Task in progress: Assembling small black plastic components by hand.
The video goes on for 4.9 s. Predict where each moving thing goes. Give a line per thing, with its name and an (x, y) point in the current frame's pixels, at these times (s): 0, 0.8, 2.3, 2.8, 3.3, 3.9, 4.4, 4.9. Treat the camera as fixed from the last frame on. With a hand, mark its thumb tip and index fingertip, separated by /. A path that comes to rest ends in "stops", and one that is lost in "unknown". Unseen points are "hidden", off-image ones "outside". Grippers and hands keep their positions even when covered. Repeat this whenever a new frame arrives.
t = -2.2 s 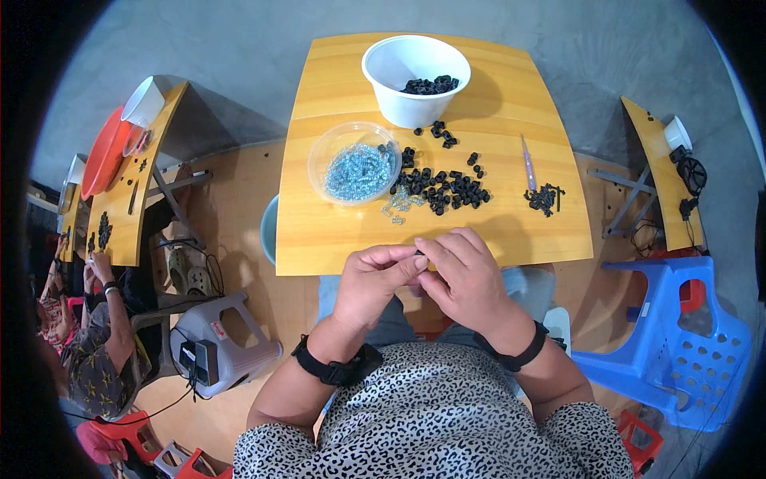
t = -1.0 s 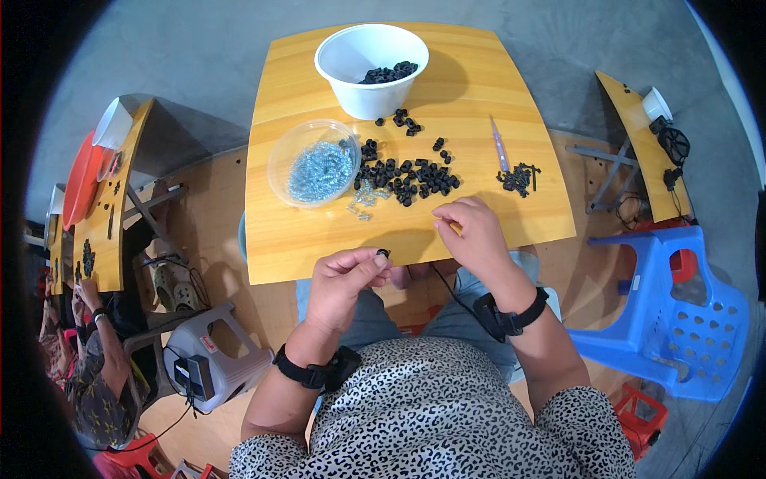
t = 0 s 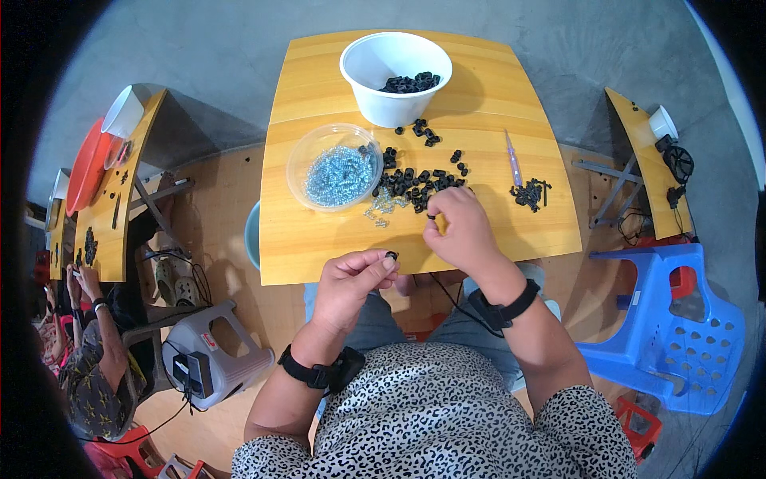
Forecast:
small black plastic housing: (391, 255) (414, 265) (407, 258) (405, 258) (404, 265) (405, 264) (412, 268) (412, 266)
small black plastic insert: (431, 217) (424, 251) (409, 254) (406, 254) (404, 261) (406, 260) stops
left hand: (384, 263)/(390, 259) (410, 277)/(413, 265) (408, 271)/(409, 257) (408, 265)/(411, 263) (406, 274)/(408, 271) (404, 271)/(407, 266) (413, 279)/(410, 273) (415, 279)/(413, 271)
right hand: (431, 222)/(432, 214) (426, 257)/(419, 248) (413, 286)/(413, 240) (411, 283)/(407, 241) (410, 289)/(407, 250) (411, 283)/(409, 251) (414, 287)/(412, 253) (421, 287)/(409, 251)

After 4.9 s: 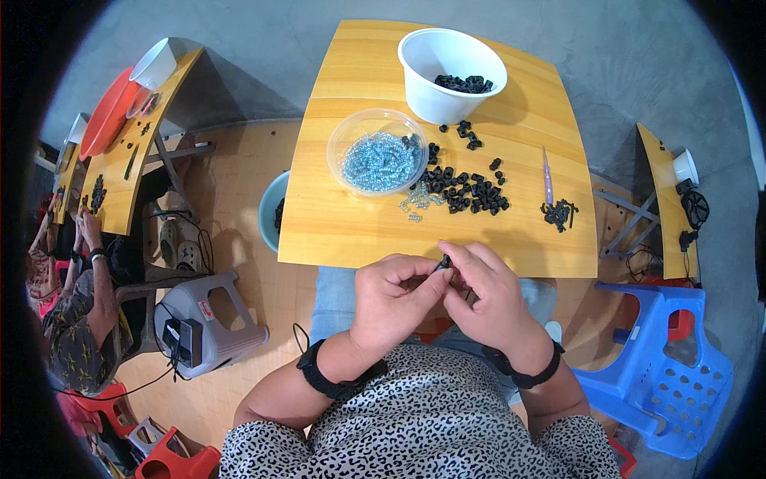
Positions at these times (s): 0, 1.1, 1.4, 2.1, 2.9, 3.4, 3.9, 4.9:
small black plastic insert: (446, 260) (462, 258) (457, 264) (454, 267) (450, 265) (456, 265) (456, 268) (437, 261)
right hand: (448, 289)/(444, 250) (465, 266)/(456, 253) (461, 273)/(454, 257) (460, 278)/(451, 260) (453, 285)/(446, 252) (460, 272)/(452, 252) (461, 276)/(454, 259) (440, 291)/(438, 254)

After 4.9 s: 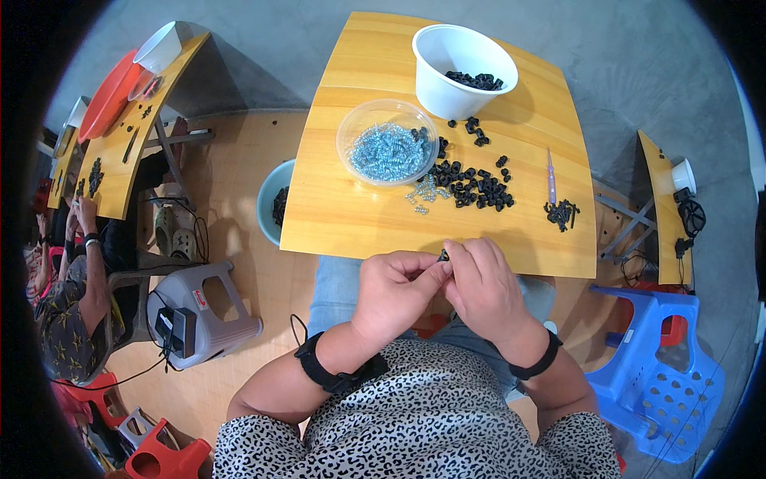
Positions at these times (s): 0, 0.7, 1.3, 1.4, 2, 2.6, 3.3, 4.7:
small black plastic housing: (442, 259) (440, 261) (448, 266) (449, 267) (456, 267) (460, 268) (458, 268) (454, 270)
small black plastic insert: (444, 254) (444, 257) (451, 262) (451, 261) (464, 265) (471, 262) (464, 262) (457, 265)
left hand: (444, 268)/(446, 274) (439, 270)/(439, 271) (449, 277)/(450, 276) (450, 277)/(450, 273) (454, 279)/(453, 268) (459, 284)/(461, 270) (461, 281)/(458, 269) (453, 277)/(460, 273)
right hand: (446, 284)/(447, 247) (443, 281)/(450, 264) (450, 288)/(451, 257) (452, 288)/(450, 254) (463, 262)/(454, 254) (473, 267)/(466, 259) (467, 268)/(465, 256) (453, 292)/(464, 254)

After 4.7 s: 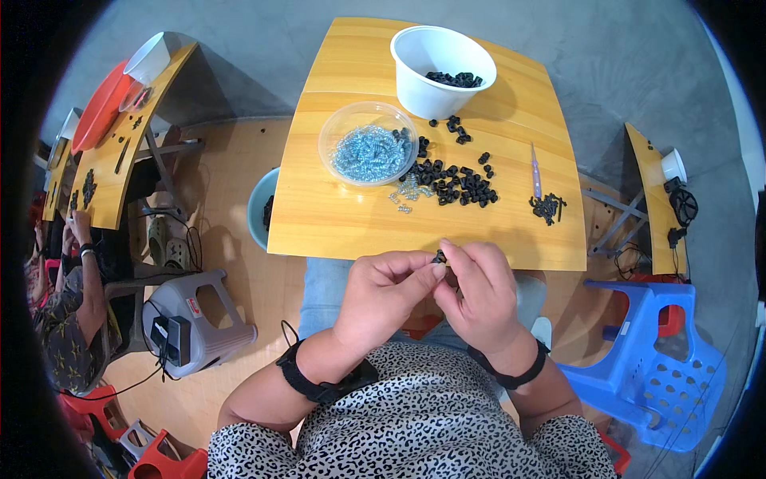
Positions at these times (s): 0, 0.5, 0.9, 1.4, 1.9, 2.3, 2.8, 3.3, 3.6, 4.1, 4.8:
left hand: (436, 268)/(444, 263) (439, 271)/(447, 261) (438, 272)/(443, 263) (433, 269)/(437, 275) (432, 267)/(436, 265) (428, 272)/(430, 263) (430, 276)/(432, 279) (436, 285)/(440, 270) (437, 282)/(440, 269) (431, 276)/(434, 261) (440, 281)/(444, 266)
right hand: (437, 282)/(446, 243) (431, 284)/(443, 246) (438, 280)/(445, 238) (433, 283)/(438, 247) (430, 279)/(437, 237) (433, 282)/(439, 250) (433, 287)/(431, 239) (445, 269)/(433, 252) (444, 268)/(435, 253) (441, 264)/(438, 245) (449, 271)/(444, 259)

